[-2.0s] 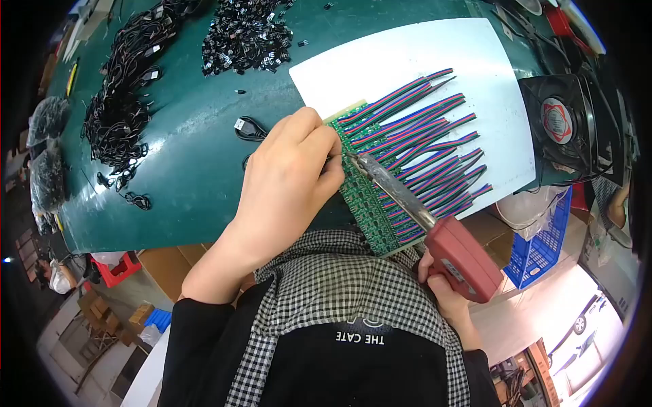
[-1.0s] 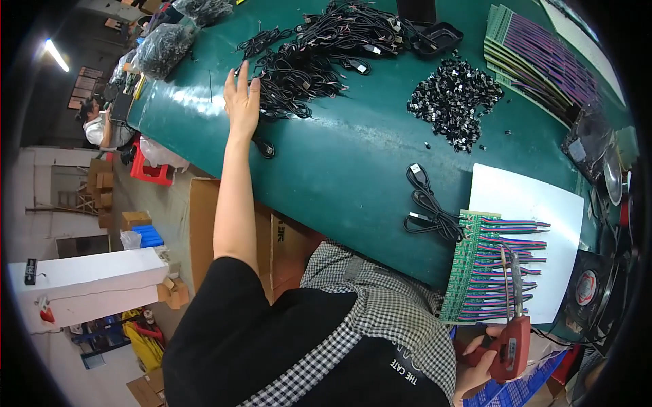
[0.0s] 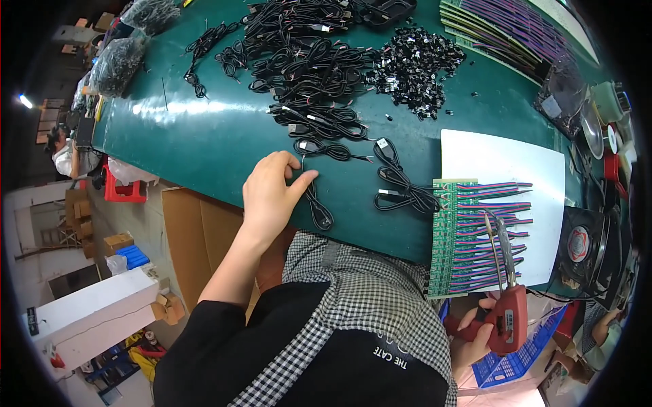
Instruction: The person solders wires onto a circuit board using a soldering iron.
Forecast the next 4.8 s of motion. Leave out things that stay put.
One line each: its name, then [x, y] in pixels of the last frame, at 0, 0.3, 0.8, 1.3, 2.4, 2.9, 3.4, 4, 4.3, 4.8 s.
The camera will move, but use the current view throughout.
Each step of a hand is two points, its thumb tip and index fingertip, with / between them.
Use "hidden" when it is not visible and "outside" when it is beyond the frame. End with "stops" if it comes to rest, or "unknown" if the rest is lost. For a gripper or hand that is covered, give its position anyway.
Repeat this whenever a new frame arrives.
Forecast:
red soldering gun: [510, 297] [509, 303] [498, 281] [495, 287] [473, 303] [466, 304] [481, 307] [479, 306] [475, 306] [485, 305]
coiled black USB cable: [318, 207] [330, 218] [404, 300] [388, 297] [418, 253] [418, 252] [419, 252] [419, 252] [422, 252] hidden
left hand: [309, 173]/[291, 174] [337, 177]/[338, 173] [440, 296]/[438, 297] [448, 295]/[442, 301] [425, 208]/[425, 208] [427, 209]/[426, 207] [426, 207]/[425, 209] [426, 215]/[431, 211] stops
right hand: [489, 325]/[496, 300] [487, 333]/[491, 305] [442, 299]/[463, 280] [436, 304]/[467, 271] [440, 326]/[465, 291] [428, 328]/[458, 299] [447, 331]/[469, 293] [450, 332]/[467, 293] [443, 334]/[462, 296] [455, 331]/[470, 295]

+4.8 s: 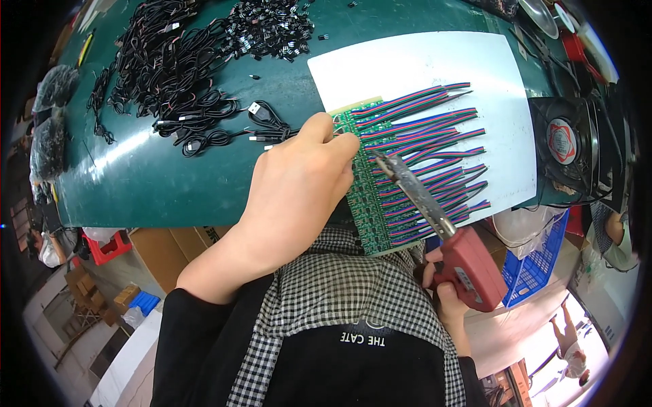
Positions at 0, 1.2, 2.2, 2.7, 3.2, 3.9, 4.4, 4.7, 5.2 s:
red soldering gun: [461, 244] [479, 239] [471, 229] [471, 226] [466, 210] [460, 212] [483, 228] [463, 251] [452, 249]
coiled black USB cable: [209, 112] [222, 114] [348, 230] [369, 261] [366, 263] [362, 260] [312, 214] [325, 176] [328, 177]
left hand: [340, 163]/[340, 156] [214, 103]/[209, 92] [373, 234]/[375, 228] [386, 269]/[385, 263] [389, 266]/[390, 255] [387, 265]/[385, 258] [346, 202]/[344, 194] [334, 167]/[333, 161] [333, 169]/[333, 162]
right hand: [429, 287]/[441, 235] [457, 286]/[458, 240] [419, 280]/[438, 240] [406, 267]/[418, 235] [403, 267]/[423, 226] [406, 267]/[428, 225] [424, 279]/[435, 237] [427, 293]/[441, 238] [418, 292]/[430, 239]

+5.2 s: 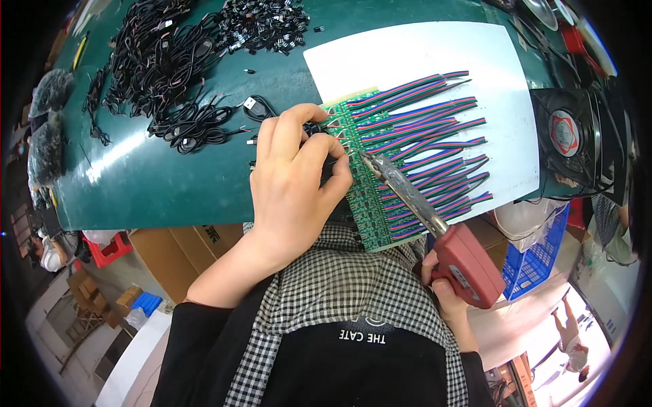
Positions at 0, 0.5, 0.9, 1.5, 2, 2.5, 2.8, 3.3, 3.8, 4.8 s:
red soldering gun: [454, 242] [450, 244] [457, 242] [456, 243] [449, 246] [469, 248] [475, 246] [474, 244] [477, 243] [462, 240]
coiled black USB cable: [327, 170] [329, 169] [328, 169] [329, 169] hidden hidden hidden [324, 170] [304, 183] hidden
left hand: [331, 162]/[331, 154] [331, 163]/[332, 154] [331, 162]/[331, 155] [335, 165]/[339, 157] [339, 167]/[342, 160] [340, 165]/[342, 158] [321, 187]/[331, 172] [309, 163]/[306, 154] [314, 171]/[315, 155] [340, 149]/[338, 144]
right hand: [421, 286]/[432, 233] [411, 287]/[434, 238] [423, 287]/[440, 230] [428, 292]/[440, 231] [415, 292]/[433, 247] [440, 295]/[451, 238] [449, 300]/[454, 241] [447, 298]/[449, 243] [451, 297]/[448, 243] [438, 288]/[440, 235]

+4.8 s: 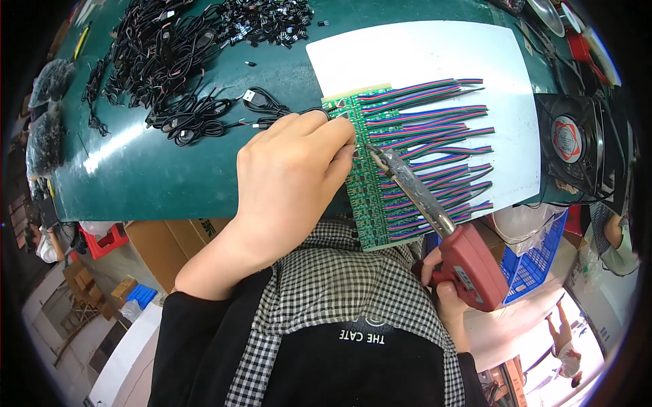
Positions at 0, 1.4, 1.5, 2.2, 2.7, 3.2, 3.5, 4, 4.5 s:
red soldering gun: [461, 242] [557, 277] [558, 260] [496, 264] [457, 245] [459, 246] [478, 252] [481, 245] [476, 252]
coiled black USB cable: hidden [306, 141] [307, 140] [321, 152] [329, 160] [332, 161] [323, 161] [307, 161] [307, 161]
left hand: [340, 146]/[338, 140] [327, 137]/[325, 131] [328, 136]/[327, 130] [332, 154]/[340, 142] [339, 169]/[350, 152] [336, 174]/[352, 153] [340, 176]/[358, 155] [237, 134]/[236, 119] [317, 184]/[324, 166]
right hand: [435, 290]/[439, 236] [553, 286]/[560, 258] [556, 273]/[560, 248] [453, 291]/[474, 256] [421, 282]/[443, 229] [425, 288]/[443, 232] [451, 297]/[453, 241] [455, 292]/[459, 242] [447, 301]/[449, 245]

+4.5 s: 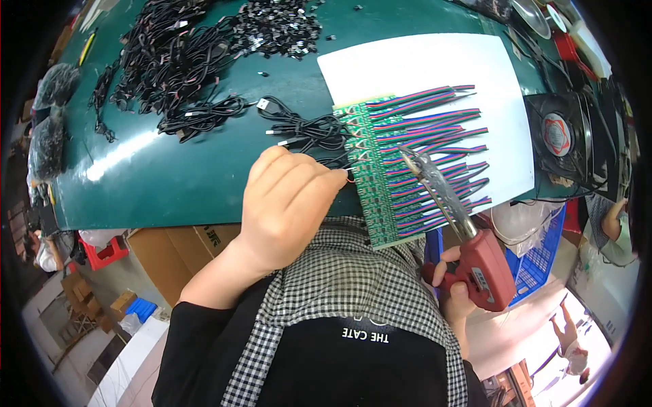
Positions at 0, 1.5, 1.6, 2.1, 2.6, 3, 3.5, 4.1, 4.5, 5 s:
red soldering gun: [479, 247] [486, 239] [475, 248] [454, 254] [450, 251] [451, 252] [459, 253] [465, 250] [472, 248] [475, 247]
coiled black USB cable: hidden [343, 180] [343, 175] hidden hidden hidden hidden [349, 167] [345, 167] [340, 167]
left hand: [331, 186]/[339, 168] [356, 173]/[355, 174] [352, 169]/[350, 166] [352, 164]/[353, 161] [354, 166]/[354, 161] unknown
right hand: [454, 295]/[453, 243] [446, 279]/[452, 243] [436, 280]/[445, 245] [417, 289]/[439, 250] [415, 287]/[434, 253] [417, 288]/[433, 256] [420, 290]/[442, 246] [433, 289]/[450, 234] [445, 289]/[453, 242] [444, 293]/[457, 244]

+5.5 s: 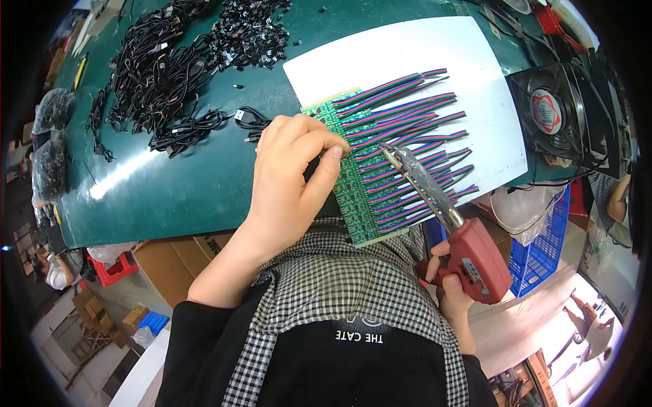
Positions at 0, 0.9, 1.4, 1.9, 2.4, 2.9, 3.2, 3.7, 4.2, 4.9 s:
red soldering gun: [469, 235] [471, 234] [458, 245] [446, 247] [453, 245] [477, 237] [478, 234] [476, 236] [478, 234] [459, 197]
coiled black USB cable: [312, 169] [301, 166] [321, 174] hidden hidden hidden [286, 185] stops
coiled black USB cable: [177, 132] [177, 132] [177, 132] [177, 132] [177, 132] [177, 132] [179, 129] [184, 128] [172, 128] [358, 251]
left hand: [338, 156]/[337, 148] [333, 164]/[332, 156] [327, 171]/[328, 163] [330, 169]/[328, 163] [331, 166]/[327, 166] [336, 169]/[333, 165] [201, 113]/[197, 105] [208, 116]/[206, 108] [163, 101]/[156, 95] [390, 253]/[391, 249]
right hand: [439, 287]/[449, 235] [446, 284]/[445, 235] [436, 293]/[439, 240] [418, 291]/[431, 246] [426, 291]/[435, 238] [456, 285]/[453, 239] [457, 282]/[456, 238] [454, 282]/[452, 240] [455, 283]/[455, 237] [404, 262]/[420, 222]

